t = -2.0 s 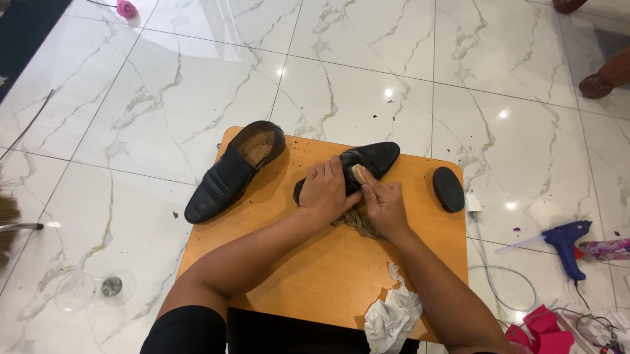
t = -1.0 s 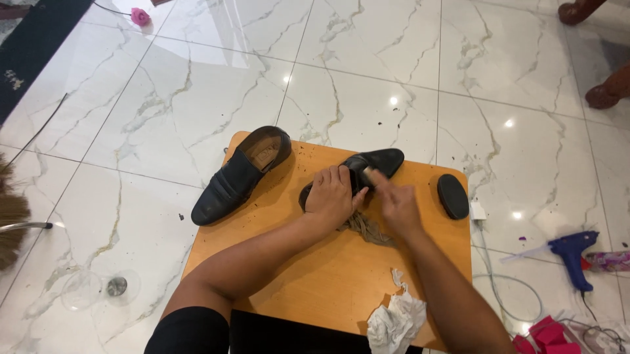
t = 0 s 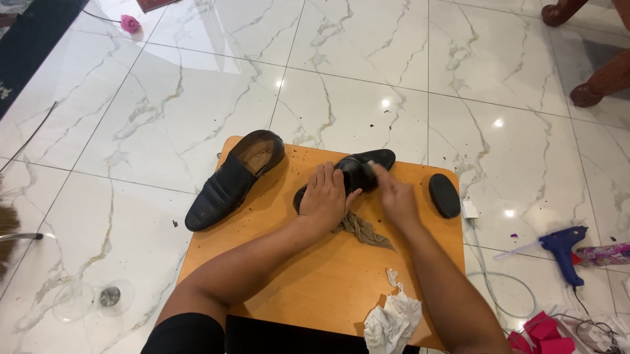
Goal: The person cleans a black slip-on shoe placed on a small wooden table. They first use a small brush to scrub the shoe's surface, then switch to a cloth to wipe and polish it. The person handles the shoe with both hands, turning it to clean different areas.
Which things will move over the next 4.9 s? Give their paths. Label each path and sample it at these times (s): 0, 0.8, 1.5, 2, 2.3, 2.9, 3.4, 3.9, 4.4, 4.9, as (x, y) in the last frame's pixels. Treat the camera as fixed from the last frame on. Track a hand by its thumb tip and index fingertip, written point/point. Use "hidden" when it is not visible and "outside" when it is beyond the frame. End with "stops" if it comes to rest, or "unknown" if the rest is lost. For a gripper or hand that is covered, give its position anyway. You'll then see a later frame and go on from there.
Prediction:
small wooden-handled brush: (375, 170) (366, 176) (358, 180) (377, 167) (379, 167) (367, 173) (366, 175) (362, 177) (370, 176) (365, 175)
left hand: (359, 188)/(335, 174) (360, 190)/(335, 180) (359, 190)/(334, 173) (363, 191)/(335, 171) (363, 192)/(335, 169) (361, 192)/(337, 163) stops
right hand: (381, 175)/(370, 163) (368, 185)/(365, 167) (366, 190)/(360, 173) (379, 173)/(374, 158) (384, 174)/(379, 160) (371, 179)/(363, 162) (367, 185)/(360, 166) (369, 187)/(356, 168) (370, 185)/(366, 165) (367, 184)/(359, 166)

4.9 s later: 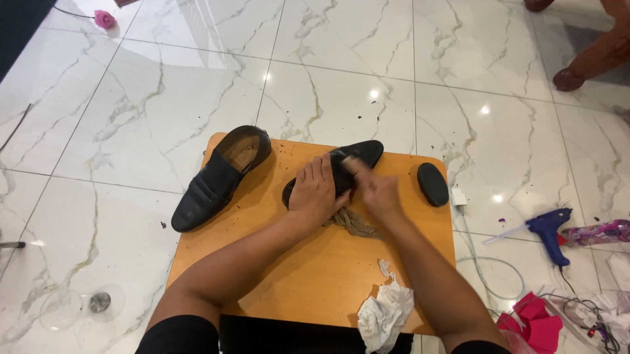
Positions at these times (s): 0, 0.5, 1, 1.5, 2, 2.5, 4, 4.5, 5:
small wooden-handled brush: (353, 167) (360, 163) (343, 175) (365, 161) (352, 171) (357, 166) (360, 161) (345, 172) (367, 157)
left hand: (347, 188)/(324, 154) (347, 190)/(326, 151) (345, 192)/(325, 152) (347, 187)/(324, 150) (346, 188)/(325, 151) (347, 187)/(325, 153) (337, 180)/(330, 147) stops
right hand: (356, 176)/(347, 158) (360, 172)/(354, 154) (349, 182)/(338, 165) (366, 171)/(362, 152) (354, 176)/(347, 159) (358, 177)/(354, 159) (367, 171)/(362, 158) (350, 180)/(343, 165) (373, 165)/(363, 152)

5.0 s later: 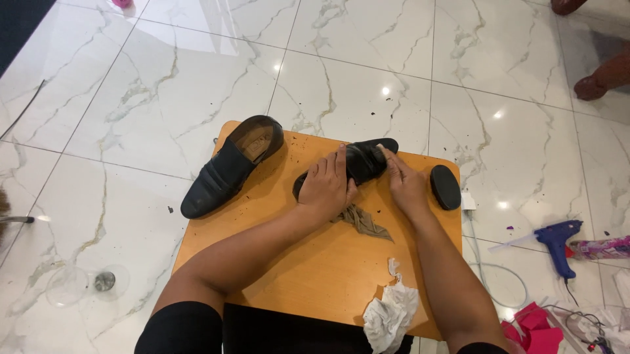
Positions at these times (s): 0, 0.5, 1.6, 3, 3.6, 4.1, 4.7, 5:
black leather slip-on shoe: (350, 166) (349, 164) (349, 166) (343, 170) (331, 159) (336, 154) (337, 153) (342, 163)
small wooden-handled brush: (385, 154) (358, 169) (376, 153) (368, 169) (358, 170) (380, 157) (403, 207) (403, 207)
tan polishing cloth: (363, 221) (363, 221) (363, 221) (363, 221) (363, 221) (363, 221) (332, 188) (335, 190)
left hand: (351, 179)/(342, 144) (351, 179)/(340, 143) (353, 190)/(341, 141) (338, 191)/(328, 151) (350, 172)/(326, 159) (357, 183)/(317, 133) (324, 190)/(311, 149) (325, 193)/(331, 168)
right hand: (390, 162)/(380, 148) (364, 178)/(356, 162) (382, 163)/(376, 150) (371, 186)/(368, 166) (362, 189)/(358, 172) (383, 173)/(386, 153) (338, 214)/(353, 206) (357, 214)/(364, 216)

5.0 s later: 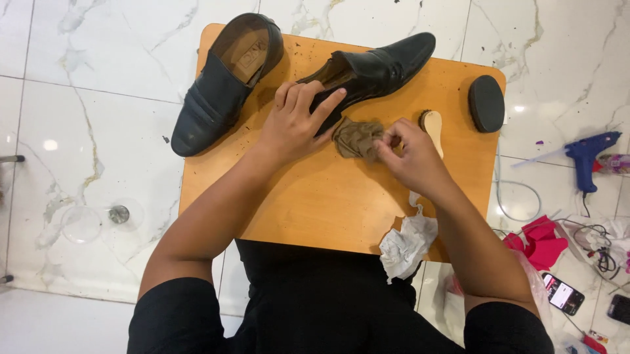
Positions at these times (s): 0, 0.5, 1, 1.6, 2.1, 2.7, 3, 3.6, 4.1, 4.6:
black leather slip-on shoe: (360, 78) (371, 102) (371, 102) (371, 102) (370, 98) (353, 94) (351, 96) (358, 93) (352, 95) (344, 88)
tan polishing cloth: (358, 139) (465, 180) (498, 233) (479, 237) (521, 162) (392, 103) (382, 92) (558, 80) (378, 97) (381, 83)
left hand: (336, 120)/(345, 88) (417, 156)/(433, 99) (429, 175)/(426, 166) (470, 145)/(447, 145) (378, 138)/(350, 52) (329, 126)/(323, 85) (332, 129)/(321, 87) (330, 116)/(331, 92) (334, 124)/(324, 104) (333, 117)/(325, 99)
right hand: (376, 146)/(386, 148) (431, 142)/(443, 122) (449, 176)/(439, 177) (373, 177)/(373, 166) (470, 91)/(473, 122) (373, 83)/(369, 84) (367, 94)/(371, 73) (541, 59)/(527, 60) (348, 99)/(350, 95) (353, 72)/(363, 87)

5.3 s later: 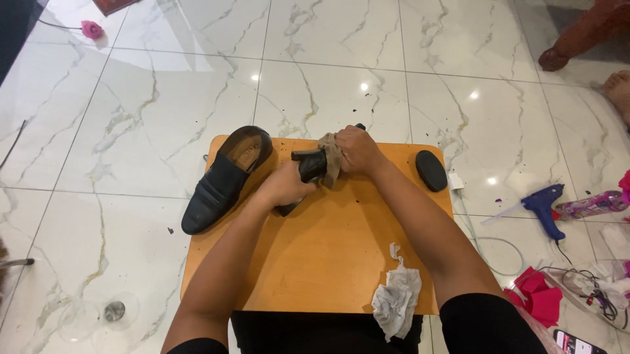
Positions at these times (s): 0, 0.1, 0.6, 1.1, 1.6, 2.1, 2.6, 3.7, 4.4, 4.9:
black leather slip-on shoe: (317, 164) (319, 164) (319, 176) (327, 184) (322, 176) (324, 166) (319, 160) (321, 159) (317, 163) (315, 170)
tan polishing cloth: (332, 155) (338, 154) (342, 150) (326, 158) (335, 153) (334, 141) (327, 142) (336, 141) (329, 137) (325, 137)
left hand: (313, 187)/(305, 185) (314, 190)/(304, 187) (307, 199)/(298, 195) (322, 204)/(320, 206) (305, 197)/(297, 168) (294, 190)/(294, 163) (292, 184)/(289, 160) (282, 184)/(282, 162) (290, 193)/(286, 167) (298, 195)/(284, 164)
right hand: (330, 148)/(340, 153) (337, 143)/(347, 151) (352, 135)/(357, 155) (334, 158)/(341, 164) (337, 159)/(333, 158) (341, 151)/(330, 145) (327, 157)/(325, 133) (334, 150)/(340, 124) (324, 161)/(316, 135) (323, 180)/(302, 161)

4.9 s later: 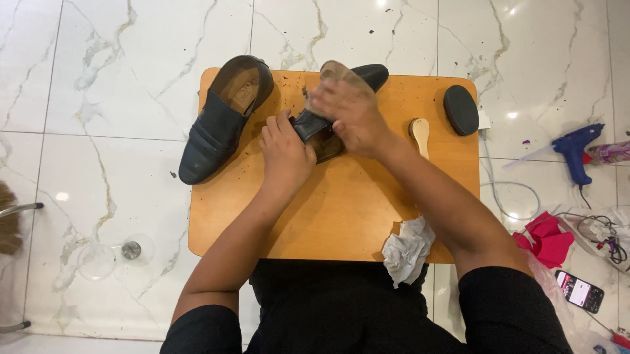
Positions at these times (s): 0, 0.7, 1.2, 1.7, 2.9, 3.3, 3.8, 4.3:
black leather slip-on shoe: (325, 120) (324, 120) (326, 115) (318, 111) (307, 87) (328, 96) (328, 129) (330, 130)
tan polishing cloth: (338, 79) (337, 108) (331, 98) (321, 82) (335, 96) (353, 107) (353, 90) (329, 93)
left hand: (305, 149)/(288, 112) (308, 148)/(281, 109) (299, 146)/(282, 108) (292, 139)/(296, 132) (299, 142)/(284, 111) (303, 145)/(292, 115) (303, 152)/(300, 127) (298, 151)/(296, 130)
right hand: (334, 134)/(309, 110) (342, 126)/(317, 106) (341, 108)/(320, 81) (325, 75)/(327, 56) (343, 73)/(329, 80) (376, 75)/(348, 89) (338, 104)/(340, 121) (334, 99)/(347, 119)

